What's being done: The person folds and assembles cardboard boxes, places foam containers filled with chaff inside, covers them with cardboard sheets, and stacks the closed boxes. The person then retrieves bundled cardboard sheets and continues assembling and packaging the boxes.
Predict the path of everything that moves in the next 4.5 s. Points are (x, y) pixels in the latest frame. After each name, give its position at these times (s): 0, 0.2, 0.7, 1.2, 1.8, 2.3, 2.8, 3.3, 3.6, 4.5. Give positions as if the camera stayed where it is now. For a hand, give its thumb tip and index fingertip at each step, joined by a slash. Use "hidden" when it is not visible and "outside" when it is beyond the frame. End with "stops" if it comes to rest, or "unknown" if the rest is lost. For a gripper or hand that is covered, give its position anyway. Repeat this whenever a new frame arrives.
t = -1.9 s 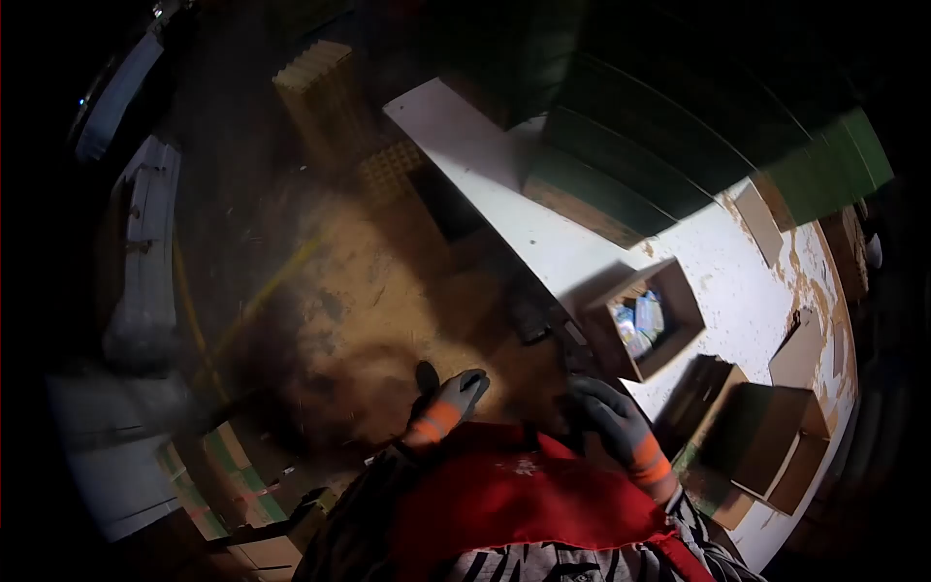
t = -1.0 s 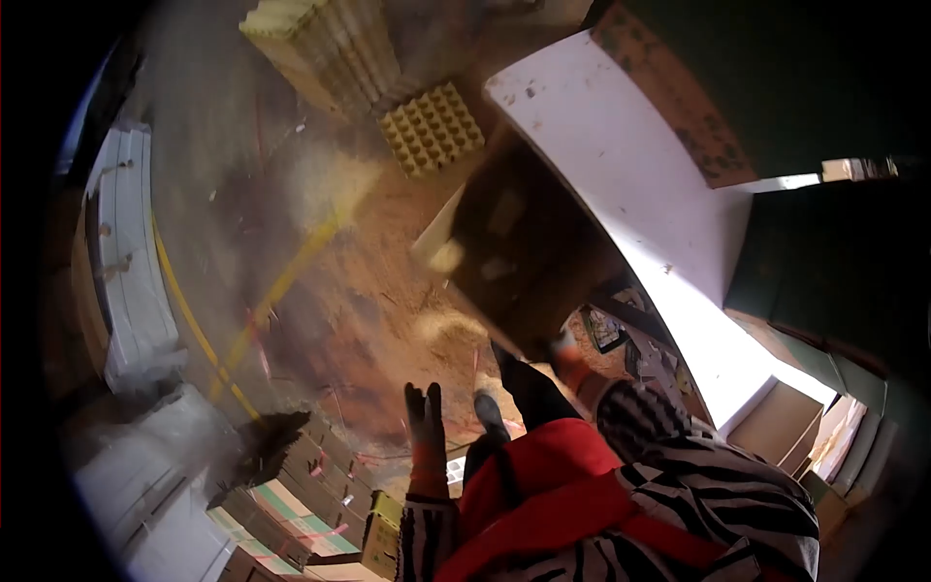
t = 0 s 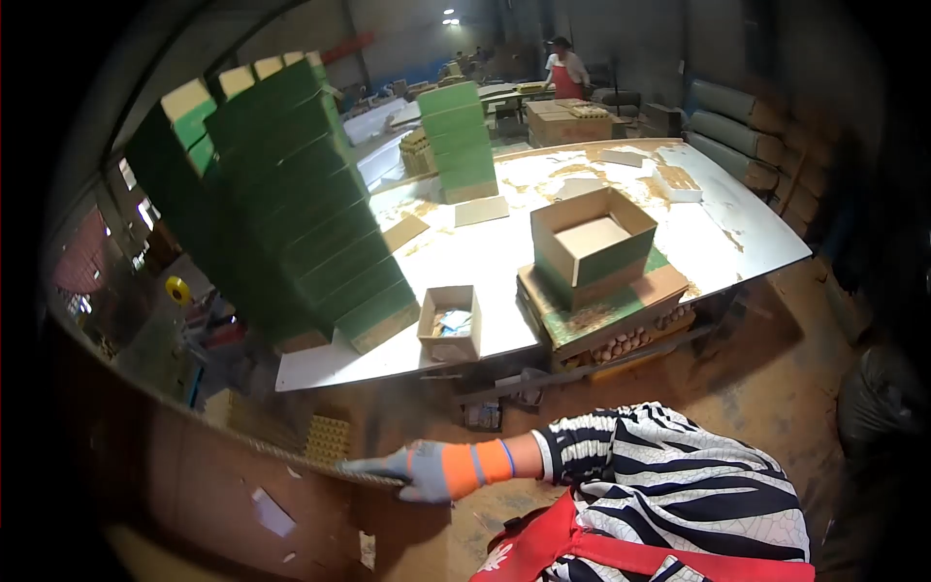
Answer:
green and brown cardboard box: (592, 244) (592, 244) (592, 244) (592, 244) (592, 244) (594, 245) (590, 271) (566, 211) (490, 117) (245, 76)
large brown carton: (247, 502) (301, 397) (666, 72) (693, 86) (537, 126) stops
left hand: (516, 438)/(504, 416) (554, 355)/(539, 328) (594, 140)/(581, 114) (602, 167)/(588, 165) (538, 215)/(522, 220) (552, 225)/(535, 232) (578, 272)/(551, 277) (526, 219)/(509, 220) (308, 181)/(289, 174) (213, 156)/(204, 163)
right hand: (407, 492)/(345, 457) (548, 389)/(482, 339) (765, 126)/(751, 113) (741, 125)/(736, 124) (580, 113)/(571, 118) (631, 187)/(622, 194) (613, 241)/(612, 230) (604, 190)/(588, 197) (544, 132)/(526, 135) (310, 53)/(315, 72)

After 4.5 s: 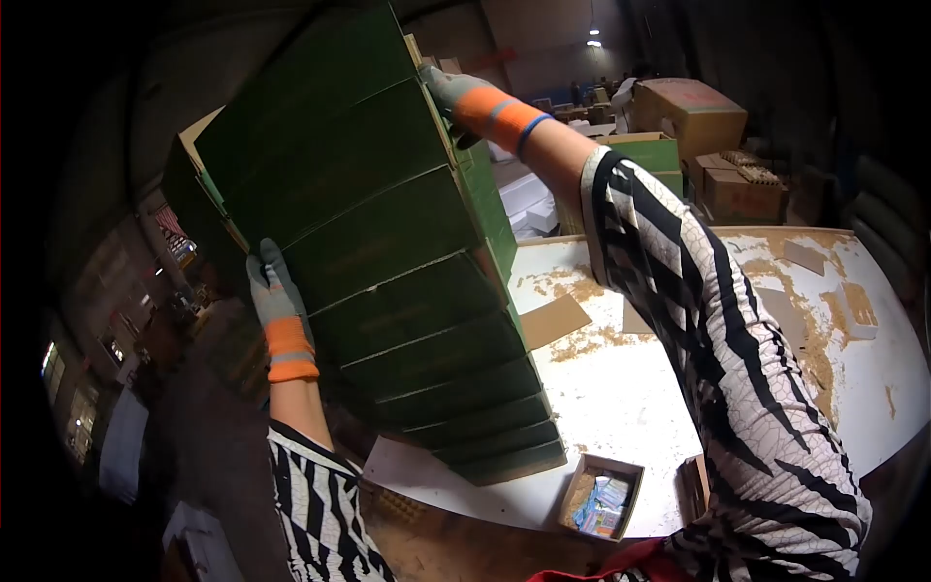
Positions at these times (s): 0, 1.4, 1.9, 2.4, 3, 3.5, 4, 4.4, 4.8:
green and brown cardboard box: (313, 99) (307, 127) stops
green and brown cardboard box: hidden (824, 427) (825, 461) (826, 431) (816, 452) (816, 422) (779, 457) (783, 467) (787, 454)
white foam tray filled with chaff: (858, 310) (858, 310) (858, 310) (858, 310) (858, 310) (858, 310) (860, 309) (867, 361) (876, 444)
left hand: (257, 248)/(252, 245) (828, 430)/(830, 405) (823, 440)/(798, 447) (823, 431)/(799, 437) (816, 429)/(802, 397) (755, 444)/(765, 426) (784, 437)/(755, 435) (779, 432)/(759, 432) (787, 429)/(757, 433)
right hand: (427, 67)/(441, 103) (860, 405)/(859, 383) (870, 459)/(882, 424) (878, 471)/(883, 442) (849, 448)/(847, 418) (881, 414)/(879, 407) (865, 334)/(871, 321) (878, 382)/(882, 377) (893, 459)/(895, 456)

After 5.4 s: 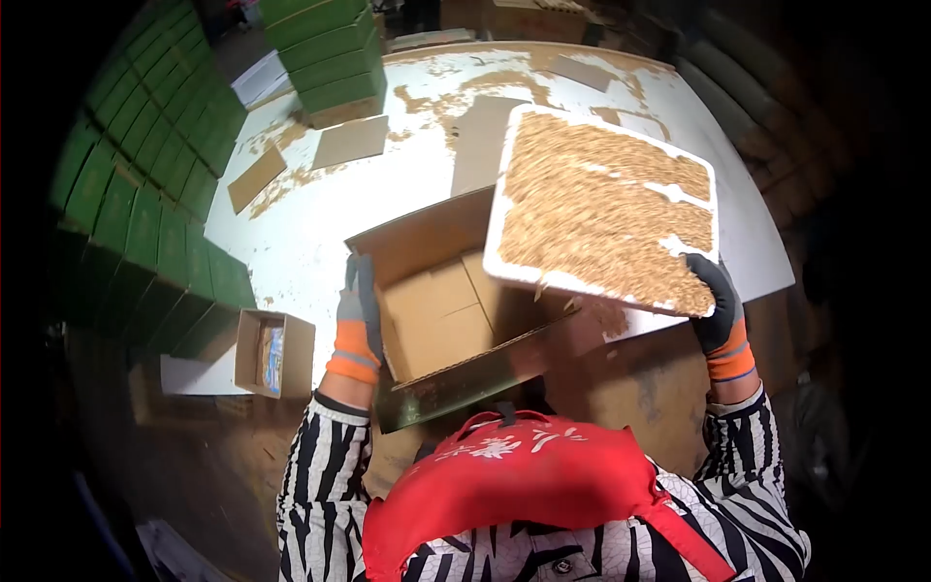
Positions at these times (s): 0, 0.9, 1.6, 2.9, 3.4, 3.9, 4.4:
green and brown cardboard box: (465, 306) (464, 308) (464, 308) (469, 292) (437, 204) hidden hidden
white foam tray filled with chaff: (604, 211) (462, 302) (462, 302) hidden hidden hidden hidden
brown cardboard sheet: (483, 145) (483, 145) (521, 131) (458, 303) hidden hidden hidden
left hand: (363, 261)/(367, 250) (274, 336)/(254, 333) (243, 348)/(241, 355) (426, 331)/(391, 317) (340, 262)/(330, 236) unknown
right hand: (686, 285)/(684, 262) (520, 229)/(532, 234) (554, 144)/(547, 146) (530, 266)/(524, 221) (533, 203)/(500, 202) unknown

